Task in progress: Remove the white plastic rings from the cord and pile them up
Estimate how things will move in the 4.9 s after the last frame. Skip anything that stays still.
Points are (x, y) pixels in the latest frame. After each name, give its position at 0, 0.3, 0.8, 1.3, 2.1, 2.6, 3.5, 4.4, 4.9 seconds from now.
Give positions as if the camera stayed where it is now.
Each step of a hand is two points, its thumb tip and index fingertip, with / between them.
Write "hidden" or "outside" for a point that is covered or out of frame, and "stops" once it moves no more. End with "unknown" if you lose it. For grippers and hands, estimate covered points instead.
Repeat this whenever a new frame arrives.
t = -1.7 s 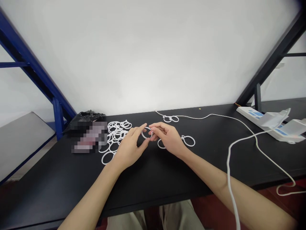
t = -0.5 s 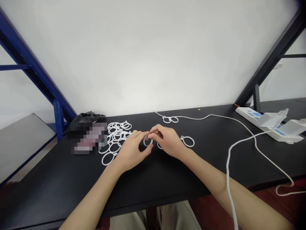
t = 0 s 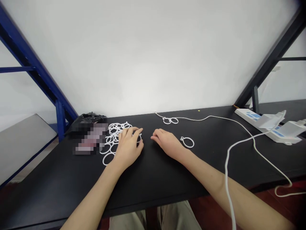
white plastic ring: (160, 145) (160, 145) (145, 142) (146, 140) (144, 138) (138, 138) (137, 139) (134, 136) (134, 136)
white plastic ring: (188, 142) (188, 142) (188, 142) (188, 142) (188, 142) (188, 142) hidden (164, 148) (153, 138)
left hand: (140, 139)/(143, 130) (153, 144)/(156, 141) (144, 137)/(145, 142) (146, 135)/(149, 136) (147, 140)/(147, 132) (139, 139)/(141, 132) (140, 140)/(141, 133) (160, 148)/(162, 138) (152, 136)/(152, 138)
right hand: (152, 137)/(154, 139) (155, 129)/(151, 131) (146, 143)/(144, 136) (148, 139)/(147, 138) (154, 131)/(154, 129) (160, 131)/(161, 134) (166, 123)/(166, 127) (163, 121)/(160, 130) (151, 133)/(150, 135)

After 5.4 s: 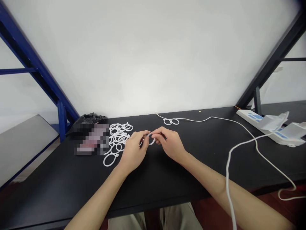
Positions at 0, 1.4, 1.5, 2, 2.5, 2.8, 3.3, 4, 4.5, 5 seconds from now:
white plastic ring: (151, 139) (142, 141) (142, 141) (142, 141) (142, 141) (142, 141) hidden hidden hidden hidden
white plastic ring: (167, 122) (160, 133) (158, 135) (152, 136) (152, 139) (152, 140) (139, 133) (143, 132) stops
white plastic ring: (175, 121) (175, 121) (175, 121) (175, 121) (175, 121) (175, 121) (165, 128) (151, 138) (153, 142) (153, 143)
left hand: (147, 137)/(150, 134) (146, 141)/(146, 134) (148, 140)/(148, 134) (153, 143)/(154, 131) (153, 144)/(152, 135) (155, 144)/(153, 135) (141, 135)/(137, 125) (154, 143)/(152, 131) (155, 146)/(155, 138) (156, 148)/(157, 140)
right hand: (153, 134)/(152, 136) (161, 135)/(157, 130) (160, 137)/(155, 128) (153, 137)/(151, 131) (152, 138)/(147, 133) (153, 135)/(152, 137) (166, 127)/(166, 122) (153, 134)/(149, 133) (152, 138)/(152, 139) (153, 138)/(157, 141)

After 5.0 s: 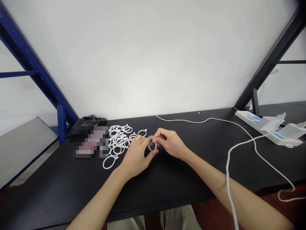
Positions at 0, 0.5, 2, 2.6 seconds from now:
white plastic ring: (153, 145) (153, 146) (138, 143) hidden
left hand: (156, 149)/(156, 142) (156, 149)/(156, 146) (156, 155)/(160, 152) (142, 140)/(141, 135)
right hand: (153, 139)/(156, 142) (152, 138)/(154, 142) (160, 141)/(159, 136) (159, 141)/(159, 137)

